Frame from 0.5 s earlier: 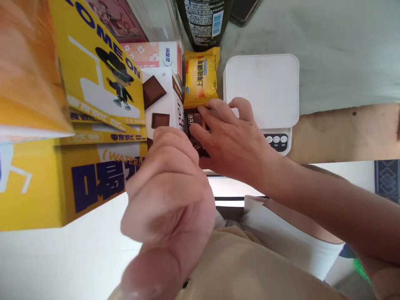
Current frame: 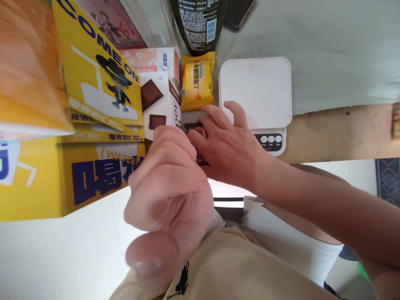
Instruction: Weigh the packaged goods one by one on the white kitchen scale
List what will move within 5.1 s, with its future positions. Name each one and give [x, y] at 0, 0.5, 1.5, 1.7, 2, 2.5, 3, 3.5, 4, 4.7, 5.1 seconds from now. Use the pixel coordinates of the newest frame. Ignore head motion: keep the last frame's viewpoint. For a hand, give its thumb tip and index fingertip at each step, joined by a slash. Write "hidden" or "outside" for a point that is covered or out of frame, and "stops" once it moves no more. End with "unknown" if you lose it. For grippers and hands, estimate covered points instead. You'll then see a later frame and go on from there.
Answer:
brown cocoa biscuit packet: [199, 142] [228, 131] [259, 91] [258, 92] [258, 91] [258, 91] [258, 91] [258, 91] [258, 91] [313, 55] outside
right hand: [196, 151]/[199, 143] [219, 151]/[215, 120] [254, 116]/[253, 89] [256, 119]/[254, 89] [309, 96]/[294, 73] [336, 99]/[308, 75] [299, 87]/[294, 72] [282, 96]/[277, 84] [284, 100]/[277, 86] [313, 92]/[308, 69] outside

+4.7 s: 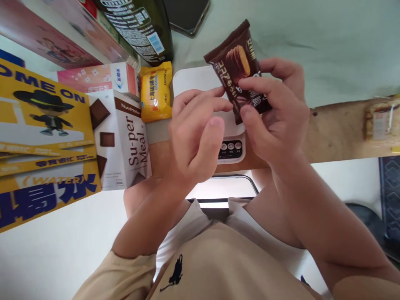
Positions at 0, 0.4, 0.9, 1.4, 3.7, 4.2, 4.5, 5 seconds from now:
brown cocoa biscuit packet: [239, 72] outside outside [392, 111] stops
yellow sulfur soap packet: [156, 92] [156, 92] [156, 92] [156, 92] [133, 85] [201, 103] [190, 85] [204, 86]
left hand: [219, 119]/[242, 116] [237, 116]/[251, 124] [228, 122]/[232, 132] unknown
right hand: [245, 109]/[238, 85] outside outside [327, 120]/[355, 90] [153, 111]/[115, 63] [216, 131]/[192, 79] [226, 105]/[234, 48] [230, 98]/[225, 64]

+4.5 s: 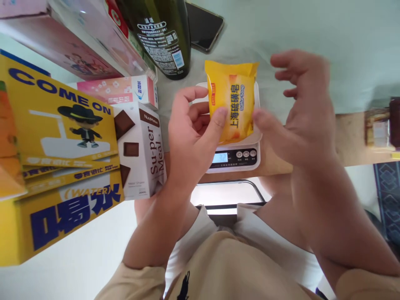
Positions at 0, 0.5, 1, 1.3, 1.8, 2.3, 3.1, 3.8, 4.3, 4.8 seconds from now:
yellow sulfur soap packet: [232, 102] [238, 101] [231, 113] [233, 113] [233, 113] [233, 113] [233, 113] [255, 101] [361, 87] [355, 114]
left hand: [242, 106]/[210, 97] [231, 106]/[227, 103] [223, 105]/[220, 111] [196, 96]/[204, 95] [203, 111]/[203, 141] [212, 104]/[214, 114] [215, 109]/[217, 116] [231, 125]/[237, 113] [248, 129]/[259, 112] [259, 118]/[269, 100]
right hand: [253, 117]/[262, 68] [254, 110]/[249, 80] [250, 110]/[246, 88] [295, 95]/[278, 87] [287, 99]/[269, 100] [281, 99]/[262, 103] [252, 115]/[254, 101] [255, 117]/[265, 91] [373, 96]/[377, 69] [346, 118]/[363, 99]

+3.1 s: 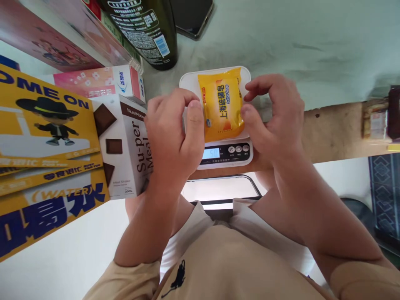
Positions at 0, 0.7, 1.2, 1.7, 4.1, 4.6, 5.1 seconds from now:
yellow sulfur soap packet: [222, 104] [239, 91] [355, 74] [350, 105] [362, 119] stops
left hand: [198, 101]/[204, 110] [210, 119]/[222, 105] [227, 122]/[244, 104] [236, 109]/[255, 90] unknown
right hand: [242, 108]/[244, 93] [244, 110]/[254, 80] [370, 85]/[375, 53] [341, 110]/[360, 89] unknown

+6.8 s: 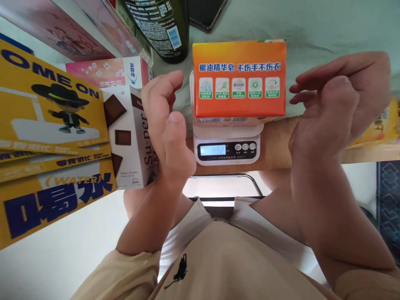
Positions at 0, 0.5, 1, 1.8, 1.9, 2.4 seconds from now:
orange laundry soap pack: [239, 83] [242, 84] [245, 84] [256, 81] [308, 64] [362, 101]
left hand: [175, 119]/[185, 75] [187, 113]/[201, 82] [199, 110]/[221, 85] [184, 117]/[205, 78] [185, 121]/[194, 81] [192, 122]/[210, 91]

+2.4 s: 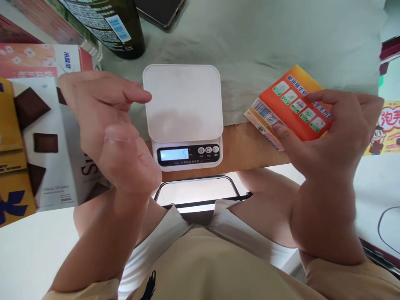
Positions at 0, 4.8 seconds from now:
orange laundry soap pack: [292, 110] [297, 130]
right hand: [273, 127]/[303, 98] [270, 136]/[245, 102]

